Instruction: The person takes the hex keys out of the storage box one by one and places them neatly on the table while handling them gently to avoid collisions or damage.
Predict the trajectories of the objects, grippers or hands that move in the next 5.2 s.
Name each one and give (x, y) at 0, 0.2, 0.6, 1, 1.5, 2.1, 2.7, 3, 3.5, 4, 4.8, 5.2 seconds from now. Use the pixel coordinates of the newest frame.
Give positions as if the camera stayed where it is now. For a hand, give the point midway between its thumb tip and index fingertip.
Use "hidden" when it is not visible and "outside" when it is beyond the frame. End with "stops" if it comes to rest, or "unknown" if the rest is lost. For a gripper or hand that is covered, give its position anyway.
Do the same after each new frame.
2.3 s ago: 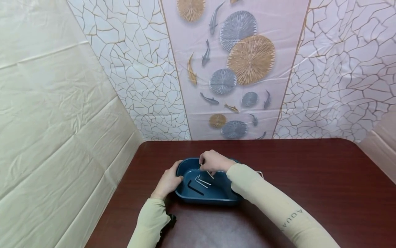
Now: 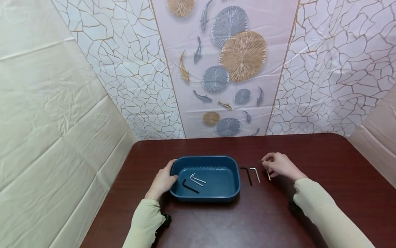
right hand: (265, 162) (266, 164) (265, 166) (264, 167) (264, 167) (265, 168) (265, 168) (265, 168) (266, 167) (266, 165) (241, 150) (226, 142)

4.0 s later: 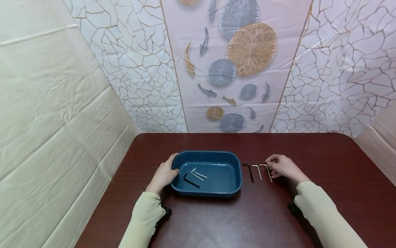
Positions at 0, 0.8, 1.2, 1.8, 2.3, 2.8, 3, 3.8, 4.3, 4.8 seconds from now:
right hand: (270, 163) (245, 147) (230, 139) (203, 142) (196, 157) (200, 167) (199, 170) (197, 173) stops

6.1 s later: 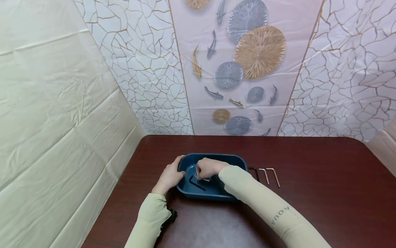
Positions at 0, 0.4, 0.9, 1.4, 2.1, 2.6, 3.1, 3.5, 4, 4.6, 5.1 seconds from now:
silver hex key: (207, 178) (206, 176) (203, 171) (203, 170) (218, 159) (244, 153) (284, 147) (290, 155) (288, 169) (286, 174) (287, 174)
right hand: (204, 176) (201, 173) (199, 169) (199, 165) (216, 155) (242, 149) (282, 142) (289, 151) (287, 163) (286, 169) (286, 169)

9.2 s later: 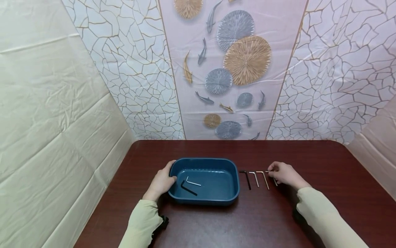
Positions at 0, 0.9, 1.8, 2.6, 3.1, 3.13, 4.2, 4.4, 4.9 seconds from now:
right hand: (272, 172) (272, 171) (256, 154) (210, 148) (202, 152) (201, 153) (190, 178) (190, 179) (192, 182)

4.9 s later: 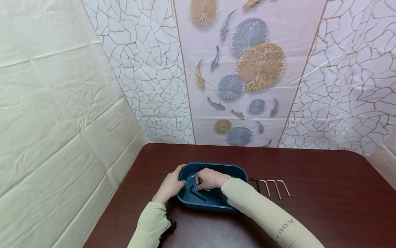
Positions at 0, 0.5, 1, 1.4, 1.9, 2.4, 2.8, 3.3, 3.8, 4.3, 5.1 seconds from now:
silver hex key: (204, 189) (204, 189) (203, 190) (202, 190) (203, 190) (203, 188) (201, 184) (202, 180) (213, 171) (235, 159) (282, 167)
right hand: (201, 187) (201, 188) (201, 189) (202, 189) (201, 188) (200, 184) (198, 180) (200, 176) (210, 166) (232, 154) (279, 160)

